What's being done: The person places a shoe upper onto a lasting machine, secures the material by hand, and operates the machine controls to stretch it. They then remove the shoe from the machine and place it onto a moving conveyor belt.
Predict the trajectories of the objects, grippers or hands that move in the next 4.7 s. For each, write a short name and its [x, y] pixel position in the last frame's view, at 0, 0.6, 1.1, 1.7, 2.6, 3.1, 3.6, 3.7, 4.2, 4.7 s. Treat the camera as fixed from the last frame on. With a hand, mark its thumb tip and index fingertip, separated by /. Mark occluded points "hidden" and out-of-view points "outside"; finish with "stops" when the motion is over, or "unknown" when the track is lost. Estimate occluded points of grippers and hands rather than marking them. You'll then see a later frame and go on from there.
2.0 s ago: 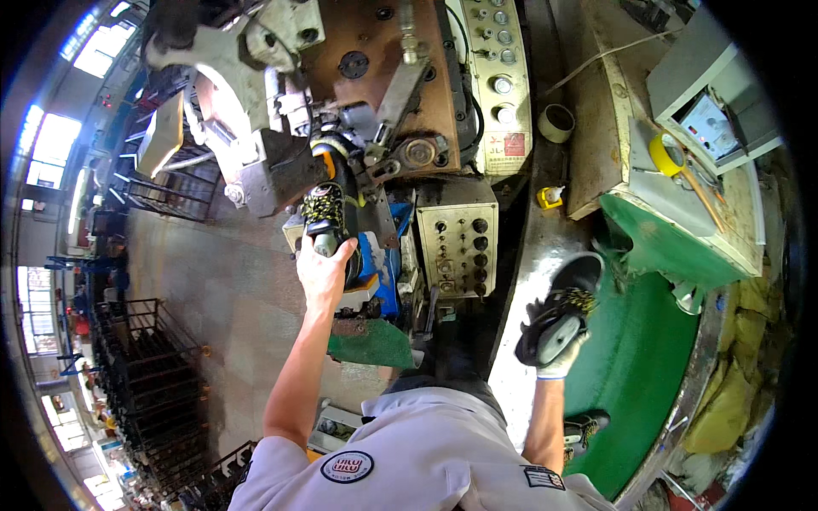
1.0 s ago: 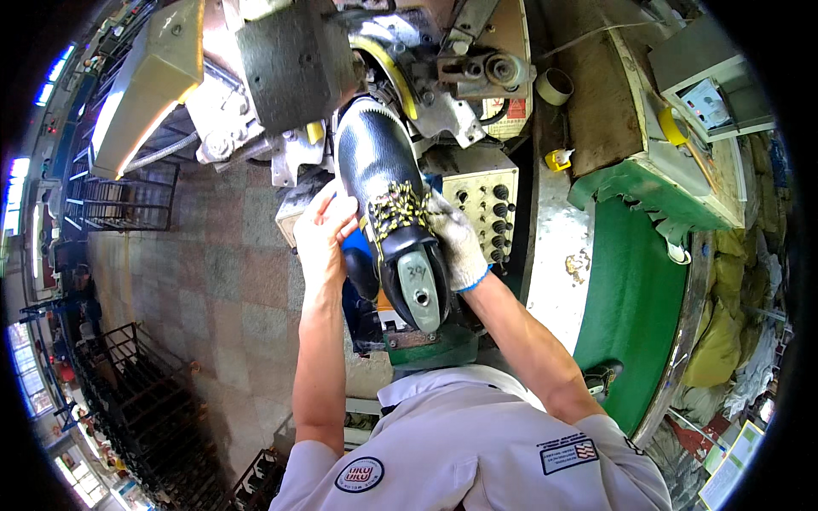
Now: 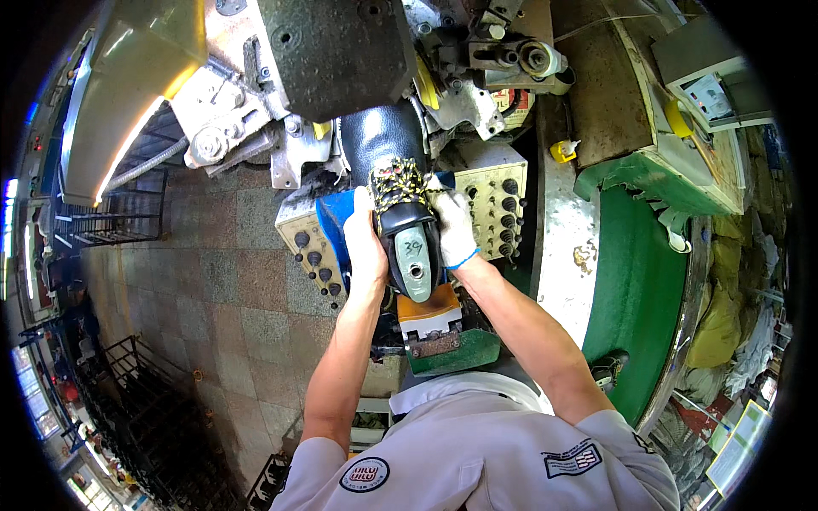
black shoe with yellow laces: hidden hidden [372, 272] [369, 380] [603, 347] stops
black shoe with yellow laces: [675, 235] [675, 235] [675, 235] [675, 235] [675, 235] [665, 238] [662, 271] [651, 273] [553, 280] [459, 257]
left hand: [356, 192]/[392, 194] [351, 237]/[362, 228] [397, 276]/[371, 279] [386, 407]/[355, 357] [327, 208]/[303, 189] [318, 331]/[298, 303] [477, 209]/[469, 199] [563, 220]/[550, 208] [487, 194]/[483, 197] [372, 163]/[388, 183]
right hand: [427, 186]/[409, 183] [469, 188]/[453, 183] [551, 264]/[542, 250] [495, 424]/[483, 279] [630, 279]/[633, 287] [667, 226]/[658, 237] [652, 279]/[646, 262] [636, 273]/[622, 257] [560, 266]/[528, 246] [485, 230]/[458, 224]

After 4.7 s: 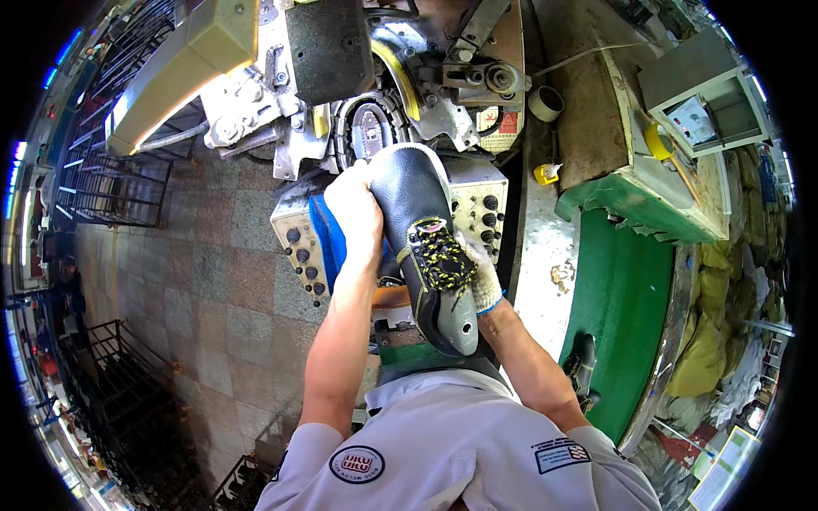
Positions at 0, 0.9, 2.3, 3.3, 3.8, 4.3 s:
black shoe with yellow laces: [426, 245] [367, 197] [361, 186] [372, 183] [371, 190] [368, 205]
left hand: [362, 164]/[374, 183] [339, 184]/[332, 175] [331, 195]/[380, 204] [343, 193]/[376, 181] [344, 196]/[376, 185] [356, 223]/[358, 219]
right hand: [456, 231]/[434, 227] [403, 179]/[391, 174] [392, 144]/[407, 120] [408, 170]/[394, 182] [407, 178]/[393, 191] [447, 191]/[433, 191]

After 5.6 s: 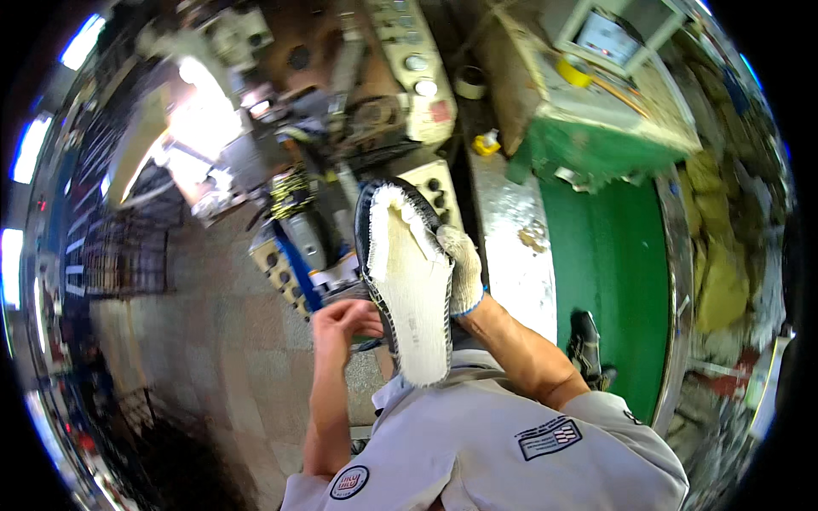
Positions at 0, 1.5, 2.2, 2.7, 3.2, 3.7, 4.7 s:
black shoe with yellow laces: [406, 278] [579, 318] stops
black shoe with yellow laces: [297, 211] [441, 269] [463, 293] [507, 290] [518, 254] [551, 282] [567, 281]
left hand: [352, 303]/[364, 300] [383, 275]/[394, 259] [476, 270]/[475, 251] [448, 253]/[448, 231] [508, 329]/[494, 283] [604, 278]/[605, 217] [637, 271]/[632, 253]
right hand: [436, 240]/[407, 224] [469, 233]/[453, 205] [472, 287]/[482, 234] [556, 256]/[520, 211] [577, 263]/[553, 225] [601, 284]/[576, 242] [597, 286]/[598, 258]

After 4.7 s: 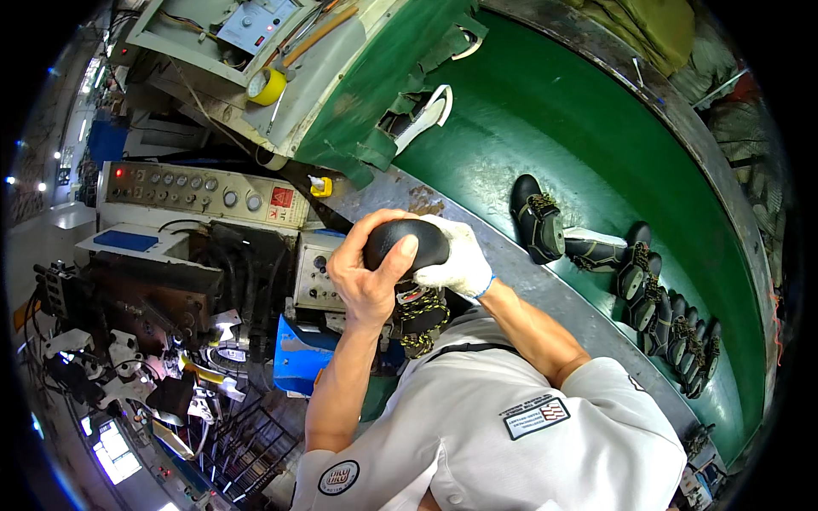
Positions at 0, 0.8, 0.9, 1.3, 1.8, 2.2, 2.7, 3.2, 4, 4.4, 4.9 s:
black shoe with yellow laces: [412, 278] [406, 274] [402, 273] [401, 269] [399, 263] [395, 260] [397, 257] [396, 263] [411, 253] [510, 164] [501, 165]
left hand: [408, 242]/[398, 218] [359, 200]/[388, 200] [354, 200]/[384, 197] [351, 201]/[373, 181] [358, 213]/[366, 172] [362, 232]/[363, 173] [365, 234]/[361, 174] [361, 224]/[363, 176] [381, 218]/[373, 192] [343, 315]/[333, 303] [352, 369]/[344, 365]
right hand: [412, 280]/[406, 234] [403, 260]/[394, 236] [400, 251]/[391, 233] [397, 235]/[387, 227] [397, 222]/[384, 221] [394, 219]/[384, 225] [405, 200]/[387, 225] [416, 197]/[393, 216] [408, 219]/[407, 205] [505, 149]/[521, 150] [420, 140]/[438, 142]

